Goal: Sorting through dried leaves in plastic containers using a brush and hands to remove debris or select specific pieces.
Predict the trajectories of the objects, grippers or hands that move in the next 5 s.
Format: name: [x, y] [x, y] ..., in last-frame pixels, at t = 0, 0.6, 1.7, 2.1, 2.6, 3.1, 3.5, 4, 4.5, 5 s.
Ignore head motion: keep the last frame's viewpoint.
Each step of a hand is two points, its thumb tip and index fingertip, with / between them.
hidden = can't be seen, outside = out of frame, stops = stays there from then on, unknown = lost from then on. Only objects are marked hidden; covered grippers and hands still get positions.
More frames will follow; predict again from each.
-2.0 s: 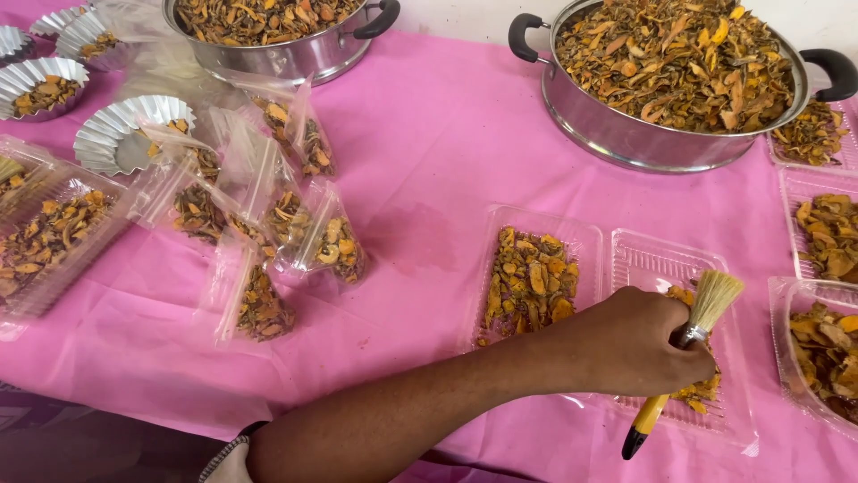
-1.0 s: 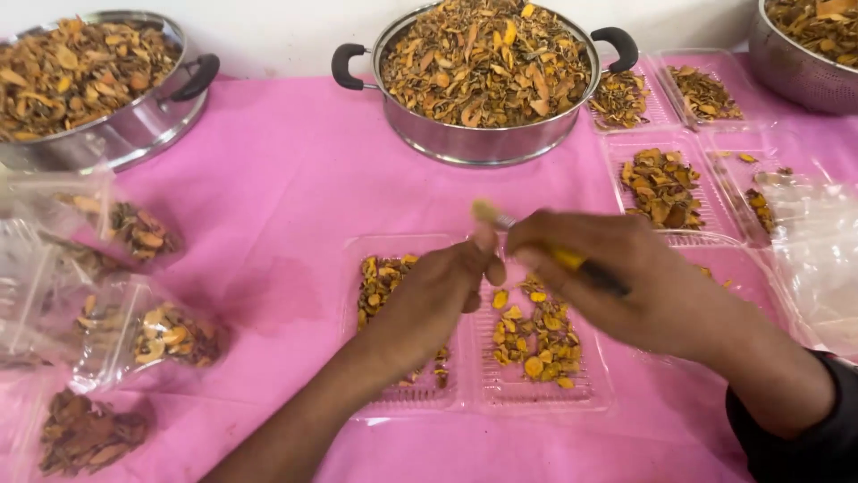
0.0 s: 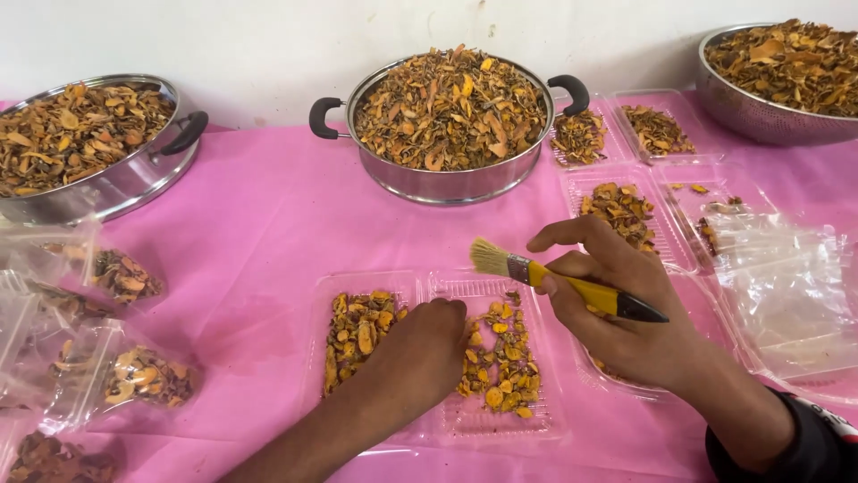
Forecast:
yellow-handled paintbrush: [566, 283] [570, 350] [530, 323] [565, 310] [523, 360] [561, 282] [613, 269] [600, 258] [535, 314] [534, 319]
small yellow dried slice: hidden [459, 299] [488, 328] [444, 307] [441, 300] [474, 314] hidden hidden hidden hidden
left hand: [444, 344]/[455, 357] [459, 299]/[436, 334] [480, 337]/[488, 347] [448, 327]/[432, 335] [438, 319]/[428, 328] [461, 332]/[455, 337] [492, 374]/[494, 376] [445, 412]/[494, 403] [481, 333]/[489, 343] [483, 359]/[484, 367]
right hand: [544, 279]/[533, 255] [544, 350]/[533, 352] [489, 337]/[492, 340] [545, 314]/[523, 285] [530, 358]/[506, 319] [552, 309]/[525, 285] [572, 291]/[569, 299] [569, 270]/[563, 275] [497, 339]/[494, 336] [487, 345]/[494, 347]

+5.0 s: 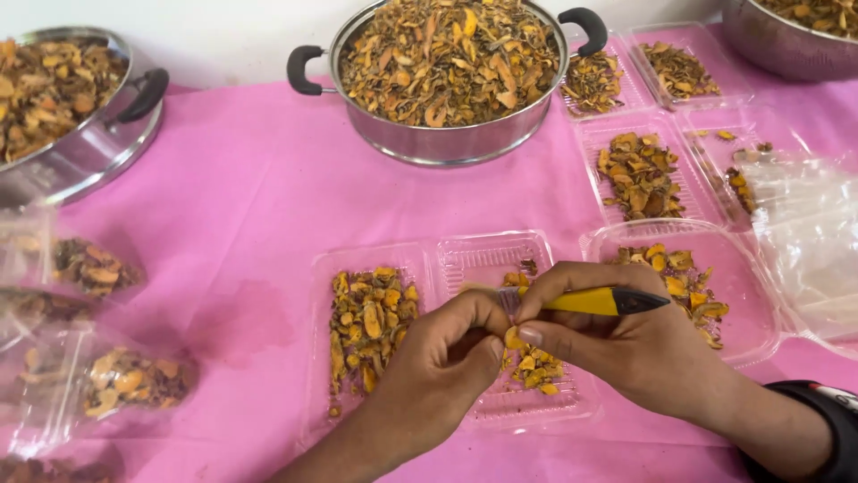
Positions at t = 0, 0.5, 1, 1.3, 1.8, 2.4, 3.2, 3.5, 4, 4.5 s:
yellow-handled paintbrush: [566, 301] [613, 285] [615, 362] [615, 357] [527, 316] [569, 306] [600, 383] [569, 284] [727, 233] [615, 255]
round yellow dried slice: [515, 338] [487, 307] [464, 290] [457, 286] [500, 335] [517, 325] [461, 294] [506, 307] hidden hidden
left hand: [507, 345]/[509, 355] [480, 320]/[471, 330] [468, 310]/[453, 324] [452, 298]/[438, 315] [484, 320]/[498, 332] [507, 333]/[502, 348] [470, 298]/[451, 319] [493, 319]/[480, 341] [483, 332]/[476, 338] [478, 316]/[483, 322]
right hand: [513, 332]/[521, 334] [652, 305]/[562, 286] [660, 363]/[580, 312] [632, 371]/[563, 333] [528, 355]/[498, 330] [520, 340]/[526, 312] [595, 375]/[564, 340] [561, 312]/[532, 283] [658, 247]/[652, 260] [595, 264]/[568, 247]

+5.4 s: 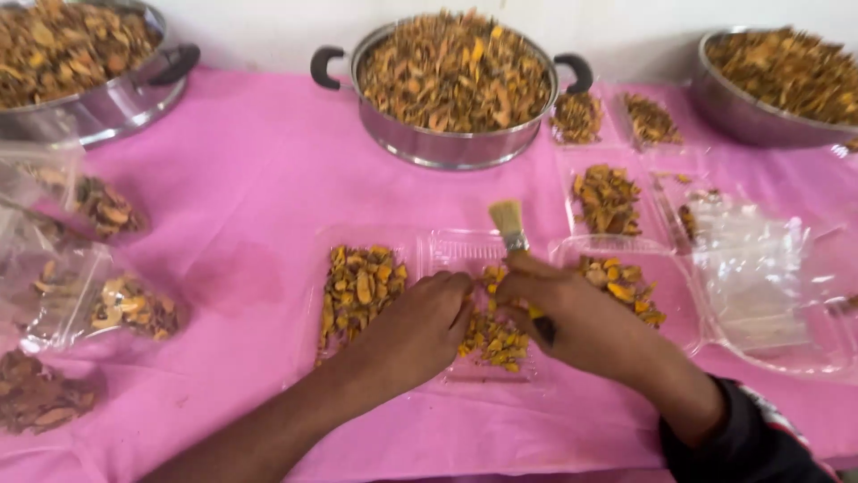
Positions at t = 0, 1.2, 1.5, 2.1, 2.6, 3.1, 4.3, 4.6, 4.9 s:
yellow-handled paintbrush: [523, 271] [562, 330] [597, 274] [528, 294] [566, 286] [578, 319] [584, 250] [559, 273] [600, 285]
thin dried slice: hidden [462, 272] [463, 269] [496, 306] [475, 275] [459, 260] hidden hidden hidden
left hand: [471, 306]/[468, 327] [460, 277]/[466, 293] [461, 280]/[469, 302] [488, 308]/[491, 326] [476, 292]/[483, 302] [461, 270]/[450, 294] [448, 321]/[466, 326] [451, 305]/[471, 316] [469, 294]/[459, 309]
right hand: [514, 323]/[512, 332] [567, 337]/[518, 312] [590, 293]/[544, 292] [510, 324]/[493, 305] [542, 304]/[518, 288] [605, 303]/[559, 275] [552, 268]/[563, 285] [531, 277]/[536, 287] [592, 270]/[553, 282]

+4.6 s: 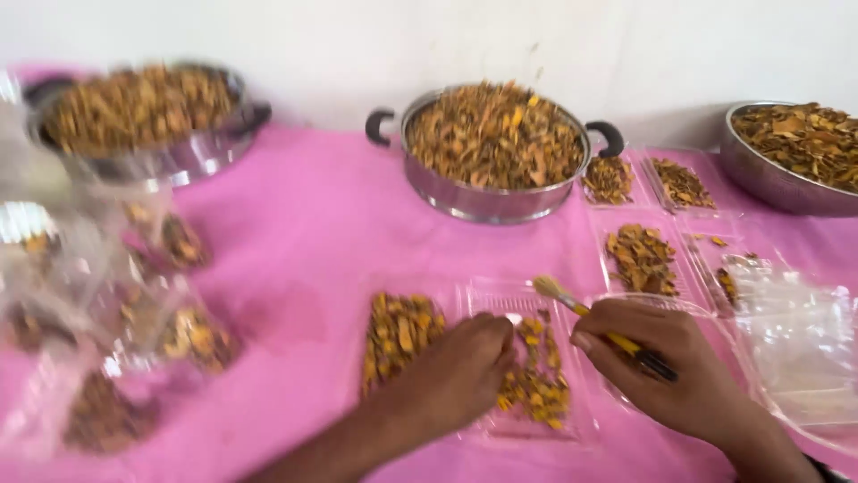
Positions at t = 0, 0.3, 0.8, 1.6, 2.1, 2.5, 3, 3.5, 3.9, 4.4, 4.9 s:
yellow-handled paintbrush: [603, 329] [646, 343] [605, 392] [552, 346] [583, 352] [567, 354] [635, 397] [581, 340] [566, 351] [676, 313] [585, 344]
pale orange dried slice: hidden [507, 343] [497, 318] [518, 350] [539, 359] [538, 352] [499, 318] [516, 334] [530, 347] hidden hidden
left hand: [490, 353]/[509, 366] [507, 343]/[497, 358] [490, 315]/[480, 339] [514, 351]/[514, 361] [533, 364]/[535, 372] [541, 366]/[538, 380] [495, 332]/[481, 347] [510, 342]/[491, 351] [527, 363]/[526, 365] [519, 369]/[513, 386] [527, 373]/[518, 397]
right hand: [576, 331]/[579, 341] [639, 328]/[597, 338] [598, 394]/[576, 385] [552, 383]/[525, 348] [549, 366]/[547, 354] [555, 364]/[554, 342] [633, 412]/[588, 374] [581, 349]/[566, 328] [547, 373]/[539, 347] [636, 325]/[645, 331] [606, 397]/[547, 369]

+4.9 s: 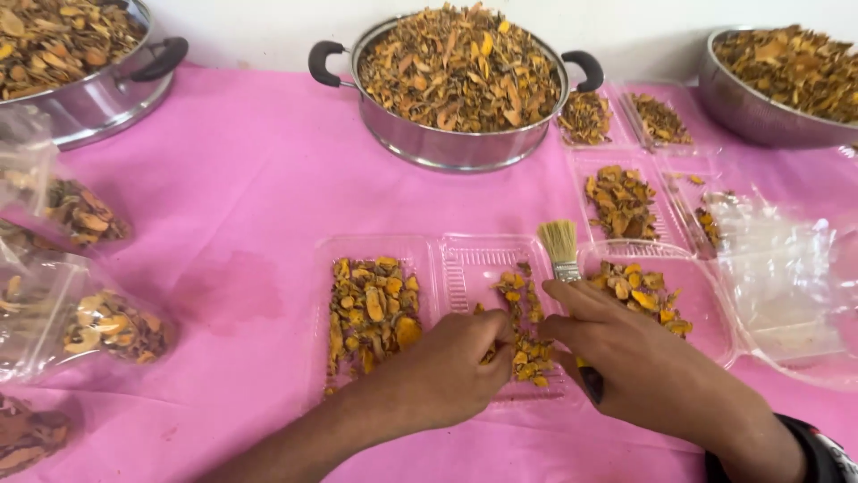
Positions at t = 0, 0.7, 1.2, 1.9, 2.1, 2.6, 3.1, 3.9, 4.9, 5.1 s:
yellow-handled paintbrush: [571, 306] [576, 295] [631, 310] [601, 313] [557, 313] [579, 309] [640, 334] [557, 318] [597, 285] [586, 291]
small brownish dried slice: hidden [523, 316] [504, 299] [500, 302] [516, 327] [532, 320] [493, 302] [511, 308] hidden hidden
small orange dried slice: hidden hidden hidden hidden hidden hidden hidden hidden [480, 308] [494, 329]
left hand: [513, 345]/[504, 372] [516, 332]/[513, 347] [500, 310]/[486, 334] [495, 307]/[478, 332] [507, 325]/[513, 341] [526, 340]/[520, 350] [485, 321]/[474, 326] [502, 324]/[488, 339] [476, 324]/[467, 348] [483, 320]/[481, 339]
right hand: [594, 359]/[532, 335] [534, 327]/[538, 330] [653, 309]/[600, 276] [602, 332]/[564, 303] [534, 347]/[524, 324] [544, 318]/[536, 313] [627, 316]/[602, 289] [555, 352]/[527, 316] [572, 300]/[564, 300] [556, 314]/[545, 300]

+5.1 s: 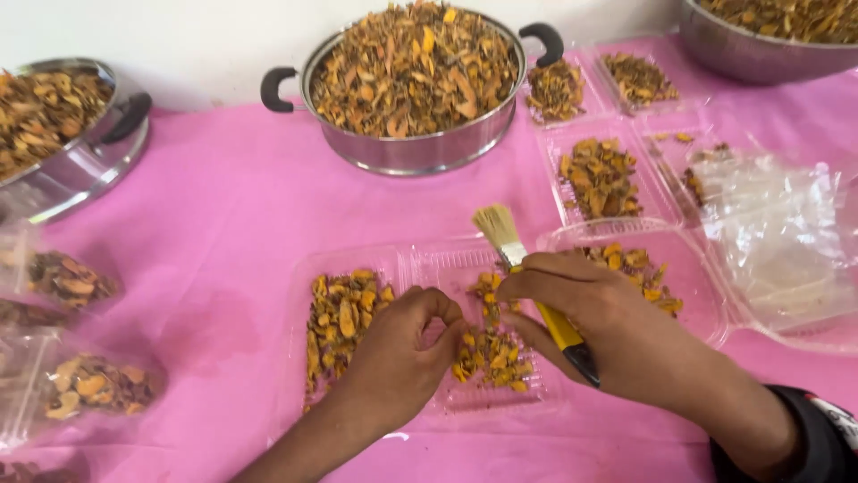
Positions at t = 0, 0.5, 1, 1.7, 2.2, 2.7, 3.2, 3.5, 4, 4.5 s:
yellow-handled paintbrush: [535, 293] [521, 305] [578, 305] [566, 323] [543, 278] [515, 311] [532, 294] [594, 323] [576, 365] [570, 330]
small orange dried slice: [466, 335] [485, 319] [457, 296] hidden hidden hidden hidden hidden hidden hidden
left hand: [455, 328]/[454, 348] [481, 328]/[487, 328] [455, 308]/[454, 326] [448, 301]/[438, 326] [468, 343]/[464, 362] [464, 347]/[470, 357] [462, 345]/[457, 368] [470, 328]/[436, 353] [457, 318]/[449, 338] [463, 324]/[453, 337]
right hand: [505, 321]/[495, 307] [487, 331]/[480, 332] [550, 297]/[530, 269] [555, 325]/[520, 315] [562, 311]/[490, 286] [532, 358]/[507, 371] [503, 330]/[485, 324] [582, 314]/[530, 291] [599, 349]/[539, 321] [571, 338]/[532, 318]

